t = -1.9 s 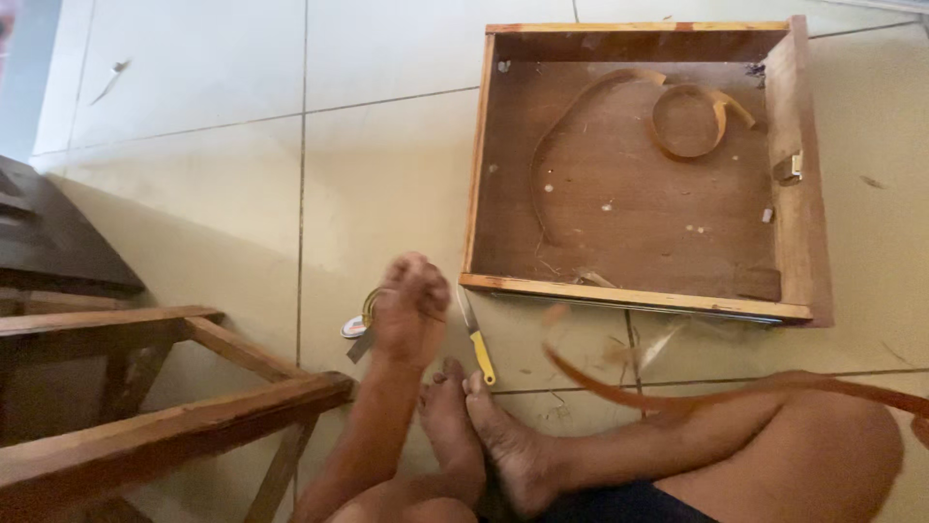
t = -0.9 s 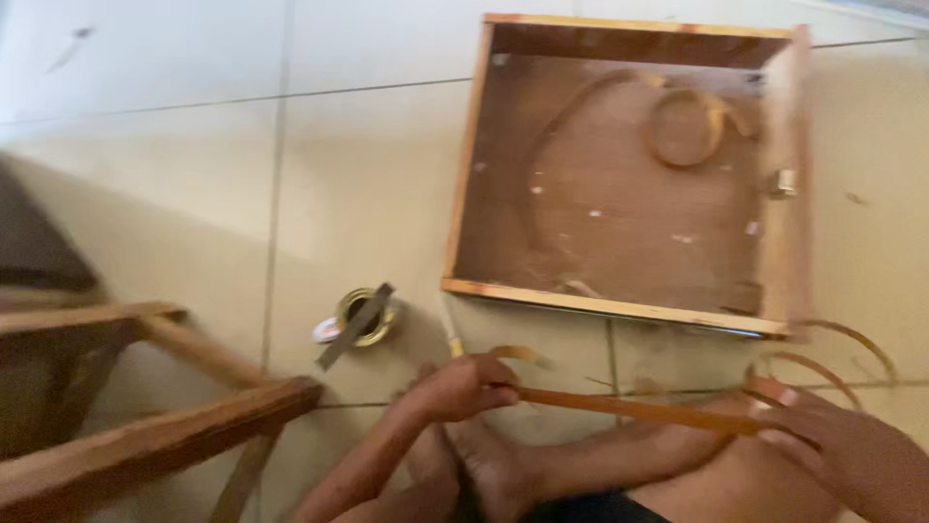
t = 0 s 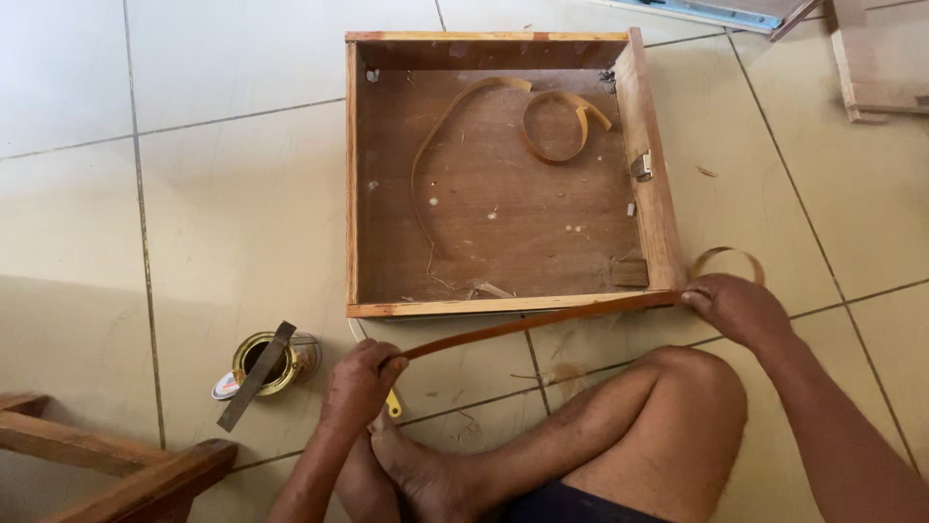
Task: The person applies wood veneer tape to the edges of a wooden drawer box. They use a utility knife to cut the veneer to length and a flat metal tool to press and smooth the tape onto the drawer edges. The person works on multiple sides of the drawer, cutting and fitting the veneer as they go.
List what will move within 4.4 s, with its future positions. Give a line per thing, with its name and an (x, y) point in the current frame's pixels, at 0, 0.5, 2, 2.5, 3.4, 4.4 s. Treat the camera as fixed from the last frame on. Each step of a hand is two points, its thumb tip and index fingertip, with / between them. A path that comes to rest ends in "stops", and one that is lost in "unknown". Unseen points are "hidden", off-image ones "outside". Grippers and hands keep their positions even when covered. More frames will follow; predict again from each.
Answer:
long wood veneer strip: (537, 321) (518, 328) (496, 330) (507, 327) (504, 319) (502, 320)
loose roll of veneer tape: (726, 276) hidden hidden hidden (712, 291) (710, 292)
left hand: (405, 362)/(398, 355) (387, 343)/(356, 332) (377, 326)/(353, 333) (377, 325)/(354, 332) (363, 320)/(335, 322) (353, 326)/(325, 327)
right hand: (687, 294)/(693, 295) (342, 457)/(295, 485) (315, 480)/(296, 458) (337, 464)/(304, 462) (678, 313)/(692, 316) (676, 314)/(693, 316)

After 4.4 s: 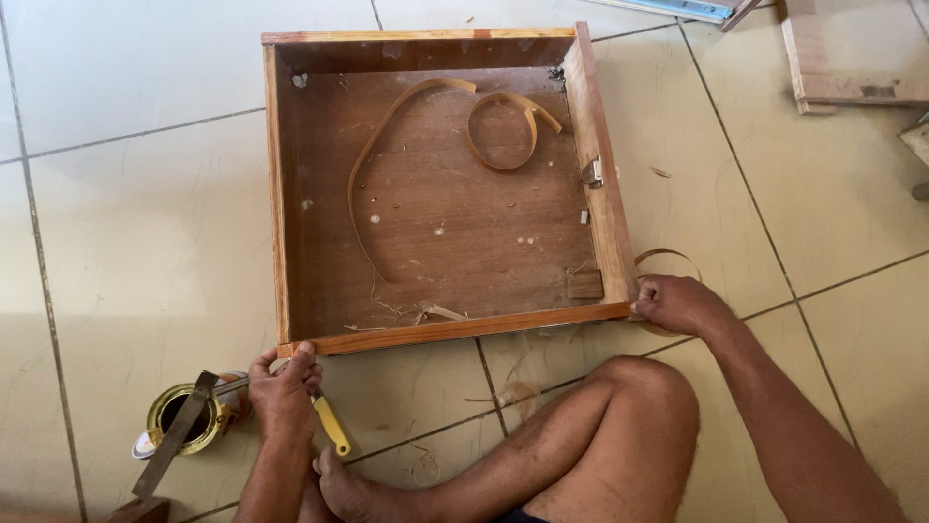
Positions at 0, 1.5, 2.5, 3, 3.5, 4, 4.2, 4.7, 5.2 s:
yellow-handled knife: (324, 411) (275, 428) (644, 347) (640, 346) (622, 324) (618, 318) (618, 327) (612, 325) (611, 339)
long wood veneer strip: (462, 328) (444, 362) (472, 339) (473, 340) (474, 333) (480, 331) (480, 326) (471, 324) (484, 327)
loose roll of veneer tape: (665, 286) (646, 322) (645, 304) (638, 304) (638, 301) (640, 302) (641, 299) (639, 301) (648, 302)
left hand: (306, 346)/(277, 349) (284, 438)/(260, 425) (627, 355)/(605, 349) (634, 357)/(607, 351) (618, 346)/(599, 341) (619, 341)/(601, 336) (619, 349)/(602, 341) (626, 354)/(608, 343) (624, 350)/(613, 347)
right hand: (634, 309)/(650, 311) (625, 347)/(642, 347) (603, 320)/(612, 311) (600, 320)/(605, 307) (596, 317)/(603, 307) (597, 312)/(605, 304) (596, 311)/(603, 303) (597, 312)/(606, 303) (604, 311)/(612, 301)

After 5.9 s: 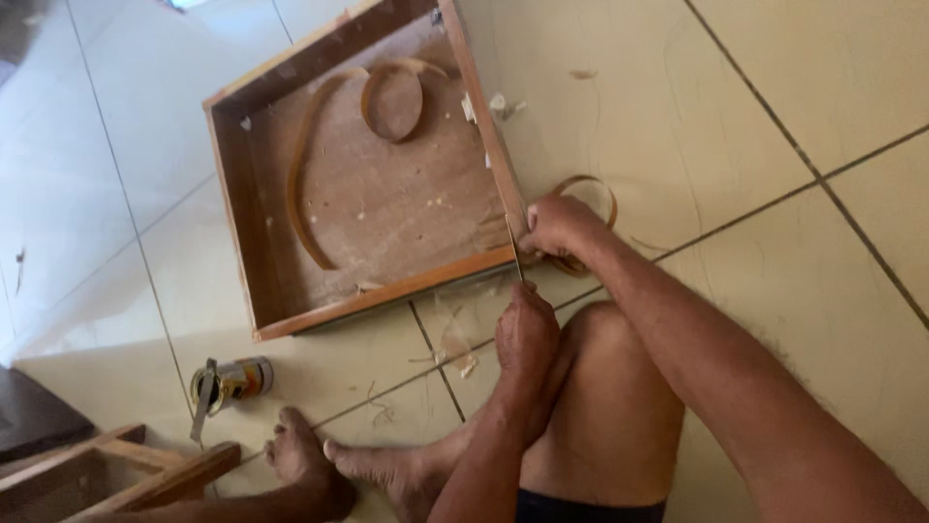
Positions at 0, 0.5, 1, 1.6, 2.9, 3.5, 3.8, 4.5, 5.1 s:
yellow-handled knife: (521, 273) (517, 278) (509, 259) (498, 322) outside stops
long wood veneer strip: (389, 292) (389, 292) (385, 285) (386, 299) (248, 358) (343, 454) (304, 440) (366, 359) (395, 355)
loose roll of veneer tape: (579, 221) (573, 217) (566, 215) (545, 247) hidden (42, 481) stops
left hand: (528, 285)/(529, 281) (543, 296)/(529, 282) (539, 286)/(530, 286) (536, 326)/(528, 319) (237, 402)/(243, 346) (282, 502)/(285, 489) (285, 517)/(304, 497) (287, 399)/(285, 380) (253, 396)/(252, 383)
right hand: (525, 243)/(537, 230) (524, 244)/(536, 228) (526, 241)/(539, 228) (521, 248)/(538, 233) (557, 315)/(574, 278) (362, 415)/(376, 390) (325, 410)/(333, 413) (378, 413)/(367, 435) (544, 310)/(525, 302)

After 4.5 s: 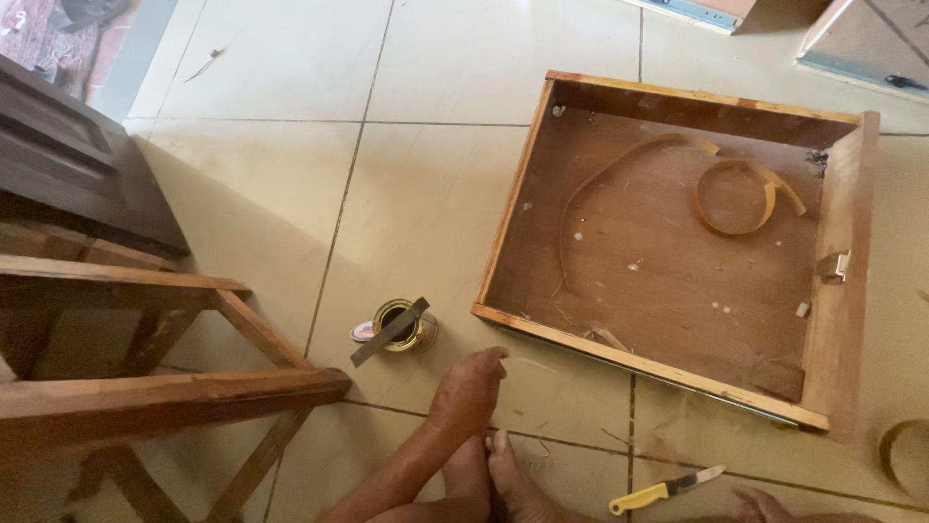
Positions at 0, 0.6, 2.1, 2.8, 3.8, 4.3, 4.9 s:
long wood veneer strip: (559, 378) (621, 403) (589, 383) (706, 385) (594, 409) (567, 413) (583, 387)
left hand: (495, 371)/(500, 351) (462, 344)/(466, 331) (524, 371)/(527, 362) (511, 407)/(517, 404) (509, 384)/(514, 370) (486, 411)/(484, 399) (521, 414)/(506, 401)
right hand: (508, 426)/(469, 435) (782, 460)/(760, 438) (617, 416)/(602, 411) outside/(877, 426) (695, 437)/(703, 406) (597, 417)/(587, 409) (649, 382)/(639, 359)

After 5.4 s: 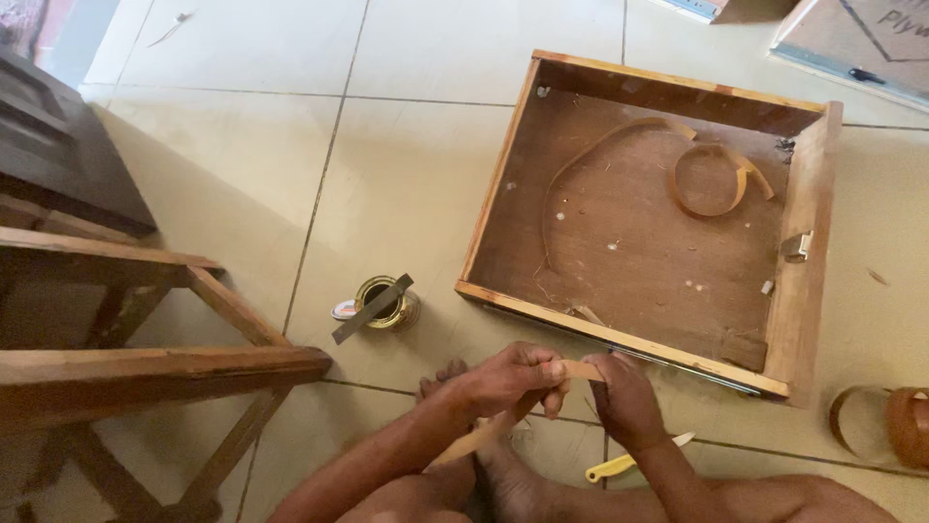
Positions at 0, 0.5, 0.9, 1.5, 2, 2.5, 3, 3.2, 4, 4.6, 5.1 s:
flat dark metal tool: (373, 308) (373, 308) (373, 308) (373, 308) (373, 308) (373, 308) (373, 308) (373, 308) (389, 289) (367, 295) (342, 291)
long wood veneer strip: (570, 370) (540, 359) (508, 336) (498, 345) (670, 355) (652, 351) (644, 343) (642, 348) (641, 345) (630, 344) (630, 344)
left hand: (562, 366)/(562, 390) (489, 327)/(505, 348) (424, 298)/(448, 311) (371, 270)/(404, 285) (501, 300)/(506, 302) (501, 296)/(497, 284) (500, 306)/(474, 280) (464, 338)/(462, 330) (362, 313)/(356, 308) (363, 304)/(356, 295) (341, 297)/(335, 297)
right hand: (587, 374)/(586, 363) (554, 389)/(549, 403) (547, 403)/(541, 420) (563, 426)/(560, 429) (758, 393)/(758, 360) (660, 372)/(665, 339) (647, 358)/(647, 334) (649, 362)/(647, 336) (658, 363)/(659, 337) stops

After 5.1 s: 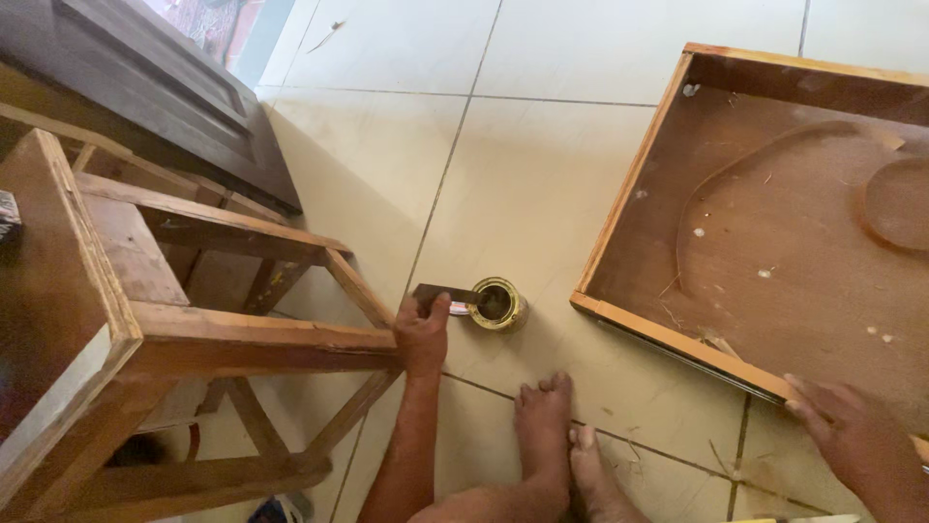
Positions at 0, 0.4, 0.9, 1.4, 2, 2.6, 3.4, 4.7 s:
flat dark metal tool: (449, 295) (442, 295) (455, 300) (681, 294) (640, 275) (651, 278) (616, 272) (635, 285)
long wood veneer strip: (764, 381) (763, 382) (782, 392) (794, 389) (791, 388) (795, 390) (791, 389) (803, 392)
left hand: (444, 295)/(438, 294) (424, 291)/(417, 286) (428, 294)/(419, 277) (588, 291)/(576, 280) (557, 275)/(546, 264) (567, 278)/(555, 265) (550, 268)/(538, 254) (557, 278)/(544, 265)

